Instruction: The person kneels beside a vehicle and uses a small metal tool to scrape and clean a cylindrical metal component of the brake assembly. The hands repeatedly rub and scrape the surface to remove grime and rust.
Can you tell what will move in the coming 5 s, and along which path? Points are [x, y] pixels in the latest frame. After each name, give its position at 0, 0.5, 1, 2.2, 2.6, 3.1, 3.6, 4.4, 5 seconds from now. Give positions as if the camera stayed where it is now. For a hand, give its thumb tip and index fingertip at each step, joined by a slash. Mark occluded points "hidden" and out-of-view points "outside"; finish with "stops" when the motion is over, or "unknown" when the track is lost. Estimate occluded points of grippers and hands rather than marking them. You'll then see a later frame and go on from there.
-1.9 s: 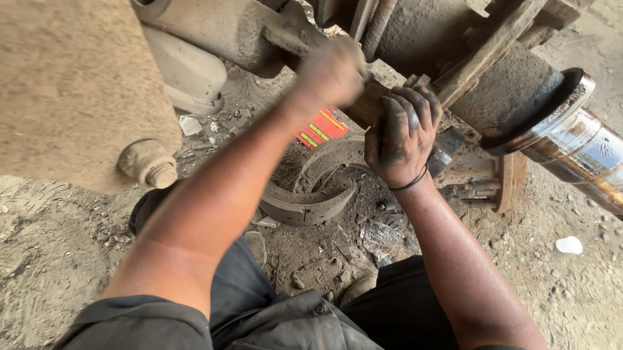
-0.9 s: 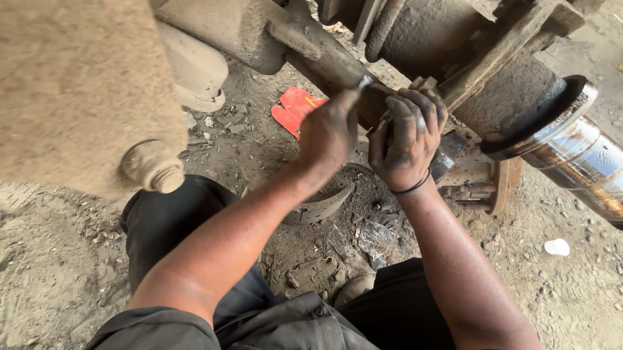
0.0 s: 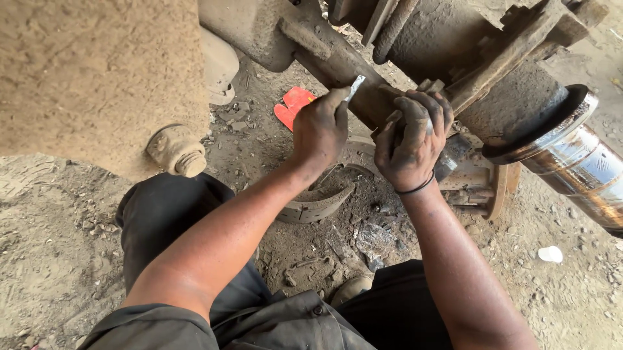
small flat metal scraper: [354, 87] [353, 87] [364, 87] [334, 78] [337, 62] [354, 45] [338, 41] hidden hidden
left hand: [345, 107]/[352, 92] [343, 108]/[350, 98] [344, 106]/[355, 82] [322, 95]/[320, 83] [338, 139]/[338, 83] [338, 147]/[341, 86] stops
right hand: [396, 121]/[403, 98] [395, 123]/[401, 99] [395, 122]/[399, 99] [356, 122]/[349, 90] [358, 85]/[362, 86] [357, 72]/[360, 51] [373, 52]/[367, 49] [365, 58]/[360, 52] [366, 54]/[368, 52]

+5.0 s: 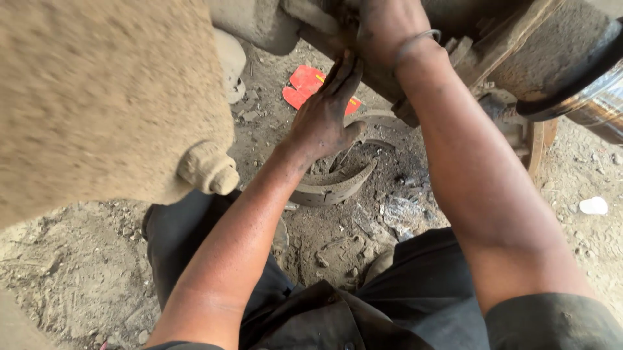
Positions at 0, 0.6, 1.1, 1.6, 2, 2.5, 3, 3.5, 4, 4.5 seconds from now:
small flat metal scraper: hidden [338, 15] [346, 8] outside [355, 20] hidden hidden hidden [369, 10] [359, 5]
right hand: [377, 18]/[379, 16] [357, 25]/[357, 14] [363, 16]/[352, 2] [353, 19]/[349, 6] [390, 16]/[378, 9] [363, 25]/[360, 20] [373, 14]/[364, 10] [387, 18]/[386, 18] [394, 11]/[392, 9] [394, 9]/[395, 11]

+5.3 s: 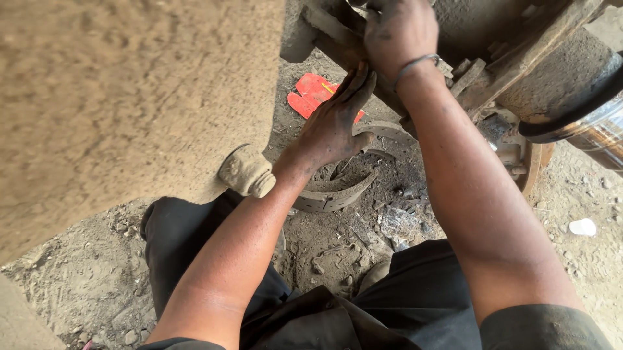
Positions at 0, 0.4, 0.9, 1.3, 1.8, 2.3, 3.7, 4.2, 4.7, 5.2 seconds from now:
small flat metal scraper: [359, 11] [363, 12] hidden hidden hidden [361, 15] hidden [389, 30] [374, 32] [368, 26]
right hand: [372, 13]/[376, 8] [378, 13]/[378, 7] [384, 17]/[383, 12] [385, 26]/[379, 20] [390, 30]/[385, 26] [386, 24]/[379, 18] [393, 33]/[391, 36] [423, 30]/[428, 36] [393, 30]/[383, 27] [369, 24]/[374, 11]

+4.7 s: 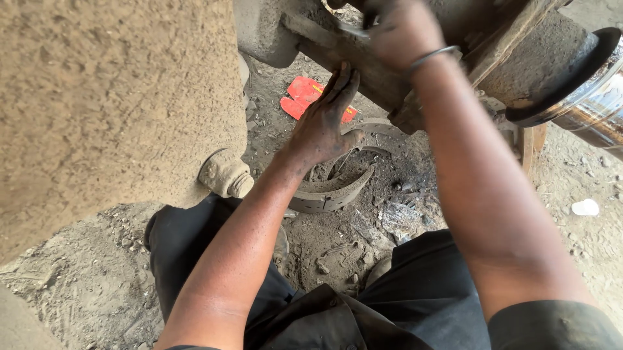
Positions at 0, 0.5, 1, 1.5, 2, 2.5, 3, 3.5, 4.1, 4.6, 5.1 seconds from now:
small flat metal scraper: [356, 31] [350, 25] [342, 19] [337, 13] [338, 30] [327, 26] [317, 23] [305, 20] hidden hidden [317, 26]
left hand: [360, 136]/[353, 69] [360, 137]/[355, 68] [359, 137]/[353, 71] [358, 136]/[352, 71] [360, 138]/[353, 71] [360, 138]/[354, 72] [360, 137]/[355, 78] [361, 136]/[356, 82] [359, 135]/[355, 76] stops
right hand: [374, 27]/[365, 26] [350, 23]/[354, 11] [353, 22]/[354, 14] [347, 23]/[346, 19] [368, 37]/[365, 27] [363, 30]/[349, 25] [340, 37]/[324, 19] [338, 46]/[326, 29] [337, 41]/[325, 19] [349, 46]/[329, 24] [347, 48]/[337, 29]

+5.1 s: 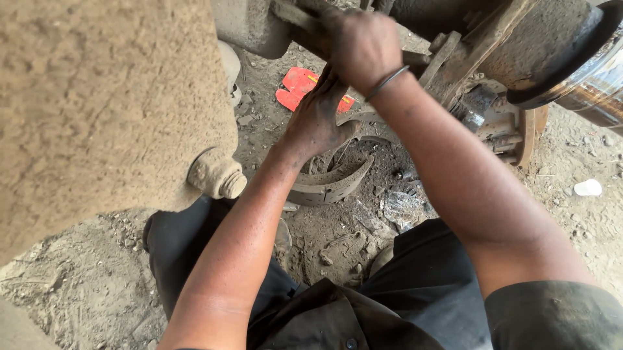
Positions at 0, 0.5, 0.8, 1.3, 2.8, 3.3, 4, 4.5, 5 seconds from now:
small flat metal scraper: [310, 13] [333, 21] hidden hidden hidden hidden hidden hidden [334, 2]
right hand: [341, 34]/[330, 15] [341, 24]/[343, 16] [345, 35]/[341, 28] [340, 27]/[330, 8] [358, 26]/[354, 22] [353, 31]/[344, 16] [353, 17]/[342, 11] [350, 24]/[346, 16] [354, 16]/[344, 5]

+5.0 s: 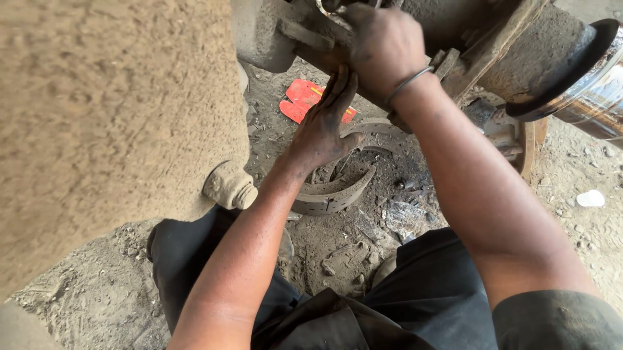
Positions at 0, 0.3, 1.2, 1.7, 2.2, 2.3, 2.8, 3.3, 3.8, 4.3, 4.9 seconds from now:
small flat metal scraper: [338, 19] [332, 24] [312, 39] [332, 125] [329, 132] [326, 133] [330, 132] [334, 132] [333, 133] [331, 136] [327, 132]
left hand: [360, 139]/[350, 73] [359, 138]/[351, 77] [345, 122]/[341, 97] [316, 121]/[309, 104] [374, 310]/[372, 288] [396, 282]/[396, 261] [370, 265]/[372, 248] [356, 230]/[363, 212] [340, 240]/[352, 227] [320, 259]/[336, 247] [300, 147]/[312, 134]
right hand: [357, 33]/[347, 22] [343, 28]/[336, 18] [334, 68]/[327, 53] [349, 145]/[341, 141] [348, 152]/[339, 148] [347, 153]/[339, 149] [357, 146]/[342, 144] [353, 153]/[347, 148] [358, 150]/[348, 147] [355, 154]/[339, 144] [346, 143]/[341, 135]

